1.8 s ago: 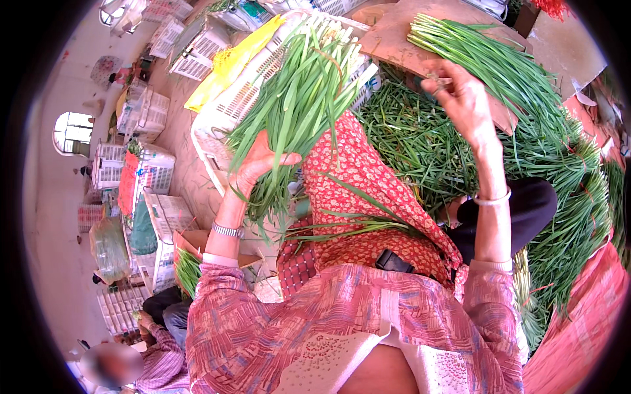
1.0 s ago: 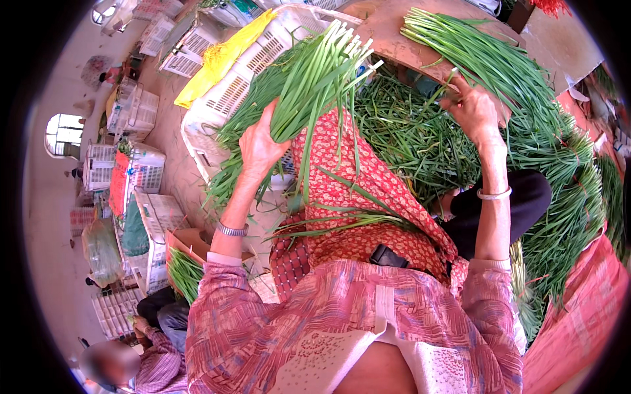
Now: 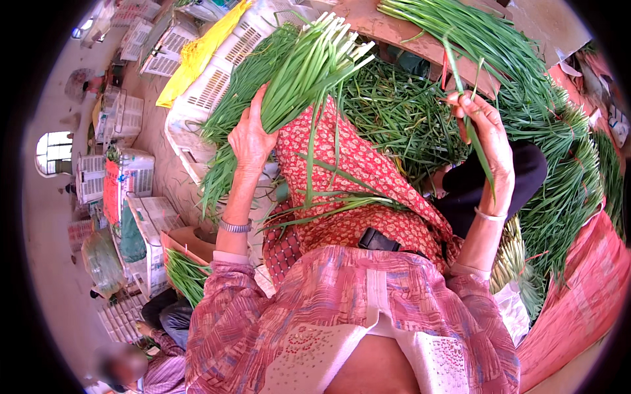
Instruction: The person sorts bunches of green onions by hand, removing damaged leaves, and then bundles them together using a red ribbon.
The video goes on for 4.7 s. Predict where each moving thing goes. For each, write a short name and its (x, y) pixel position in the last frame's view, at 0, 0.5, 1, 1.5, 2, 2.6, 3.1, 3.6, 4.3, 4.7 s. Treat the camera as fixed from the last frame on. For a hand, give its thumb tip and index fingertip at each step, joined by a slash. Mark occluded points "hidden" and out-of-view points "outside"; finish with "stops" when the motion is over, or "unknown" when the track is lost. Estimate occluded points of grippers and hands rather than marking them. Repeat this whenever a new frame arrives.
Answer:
bunch of green onions: (288, 94) (290, 97) (293, 100) (290, 96) (288, 97) (292, 98) (291, 109) (292, 111) (290, 116) (290, 116)
left hand: (279, 126)/(262, 86) (275, 128)/(265, 87) (271, 128)/(269, 87) (280, 127)/(262, 88) (279, 127)/(263, 88) (276, 129)/(264, 89) (265, 133)/(274, 89) (266, 134)/(283, 89) stops
right hand: (464, 99)/(448, 103) (341, 80)/(366, 65) (367, 80)/(373, 73) (393, 89)/(398, 81) (364, 80)/(373, 68) (382, 69)/(384, 67) (364, 64)/(379, 41) (405, 45)/(412, 45) (354, 60)/(350, 54) (376, 43)/(384, 34)

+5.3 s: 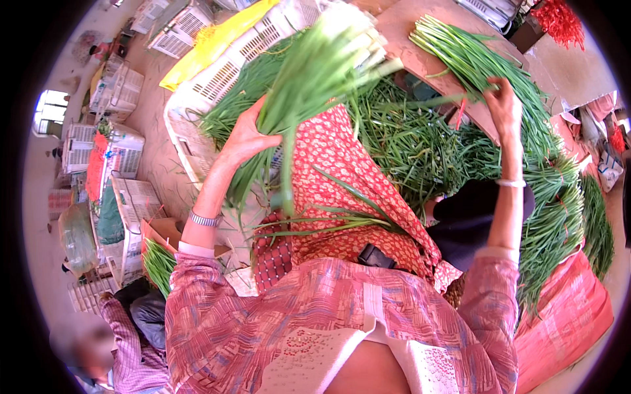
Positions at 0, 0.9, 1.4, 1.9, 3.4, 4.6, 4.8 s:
bunch of green onions: (294, 97) (291, 132) (284, 139) (286, 143) (302, 142) (321, 158) (301, 148)
left hand: (282, 131)/(283, 90) (301, 162)/(308, 129) (293, 166)/(302, 138) (290, 164)/(300, 158) (299, 186)/(308, 153) (307, 199)/(317, 169) (292, 189)/(303, 169)
right hand: (486, 90)/(487, 85) (334, 87)/(319, 80) (370, 87)/(353, 63) (430, 26)/(410, 13) (444, 77)/(446, 71) (441, 10)/(439, 9) (447, 80)/(451, 81)

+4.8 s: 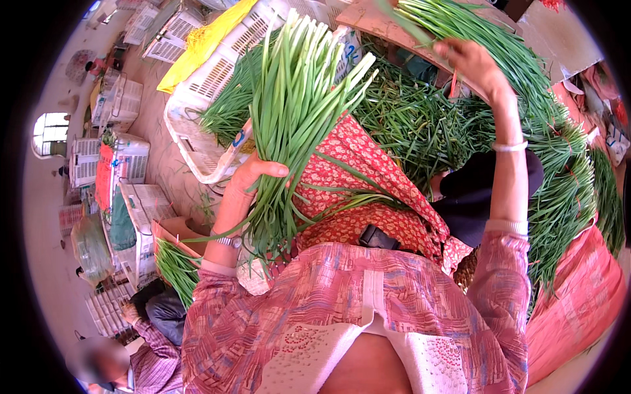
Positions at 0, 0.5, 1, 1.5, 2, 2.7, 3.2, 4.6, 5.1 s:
bunch of green onions: (291, 130) (350, 119) (367, 136) (366, 135) (354, 133) outside (411, 31) (262, 86) (269, 114)
left hand: (284, 171)/(296, 152) (348, 171)/(359, 130) (330, 172)/(346, 98) (287, 117)/(309, 50) (403, 94)/(389, 33) unknown
right hand: (432, 46)/(438, 49) (433, 31)/(385, 11) (417, 51)/(406, 21) (411, 54)/(406, 27) (380, 50)/(381, 20) unknown

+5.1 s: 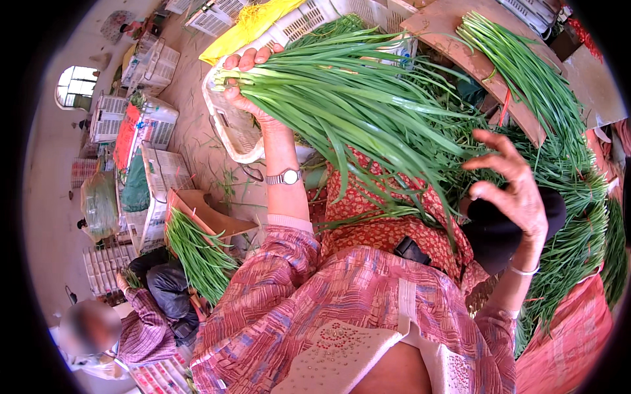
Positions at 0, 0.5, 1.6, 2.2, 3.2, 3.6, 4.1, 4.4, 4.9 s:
bunch of green onions: (335, 103) (334, 117) (342, 120) (335, 126) (335, 129) (327, 129) (327, 129) (326, 132) (346, 128)
left hand: (236, 87)/(232, 69) (244, 108)/(238, 86) (281, 117)/(280, 93) (270, 113)/(270, 94) (272, 118)/(273, 98) (269, 123)/(272, 102) (272, 129)/(275, 106) (271, 130)/(275, 105) (278, 120)/(282, 95)
right hand: (468, 189)/(470, 163) (372, 97)/(373, 93) (439, 78)/(446, 68) (375, 108)/(375, 95) (361, 101)/(357, 87) (352, 116)/(355, 111) (353, 112)/(366, 106) (348, 112)/(356, 102) (350, 53)/(340, 47)

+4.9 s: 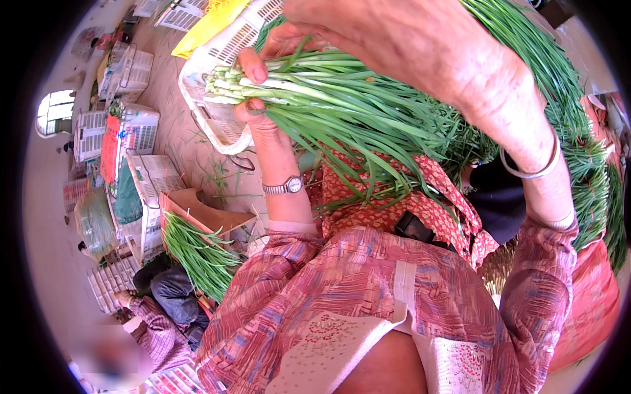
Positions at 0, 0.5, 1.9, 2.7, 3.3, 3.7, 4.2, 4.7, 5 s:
bunch of green onions: (335, 106) (345, 102) (327, 108) (330, 86) (349, 82) (355, 87) (365, 92) (342, 79) (344, 66)
left hand: (256, 109)/(256, 80) (260, 104)/(266, 71) (223, 124)/(218, 96) (236, 83)/(240, 65) (285, 45)/(291, 23) (298, 48)/(304, 25) (315, 38)/(321, 14) (233, 38)/(238, 21) (221, 62)/(230, 50)
right hand: (330, 21)/(318, 16) outside (389, 76)/(393, 70) (493, 69)/(496, 57) outside outside (343, 17)/outside unknown

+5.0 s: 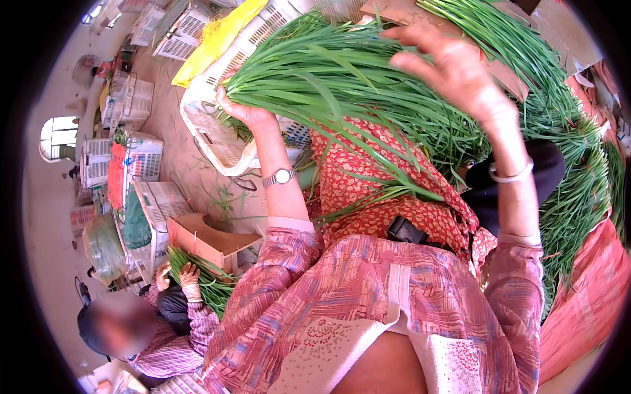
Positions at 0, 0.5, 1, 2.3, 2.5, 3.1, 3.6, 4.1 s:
bunch of green onions: (330, 84) (341, 82) (335, 93) (322, 102) (316, 103) stops
left hand: (218, 89)/(225, 77) (219, 93)/(229, 78) (207, 92)/(209, 82) (206, 105)/(207, 98) (203, 103)/(203, 93) (204, 111)/(200, 99) (205, 114)/(201, 99) (210, 107)/(205, 93)
right hand: (399, 64)/(392, 33) (352, 171)/(331, 132) (413, 96)/(411, 94) (394, 105)/(400, 103) (363, 105)/(359, 98) (357, 101)/(351, 92) (336, 106)/(337, 95) (340, 94)/(344, 90)

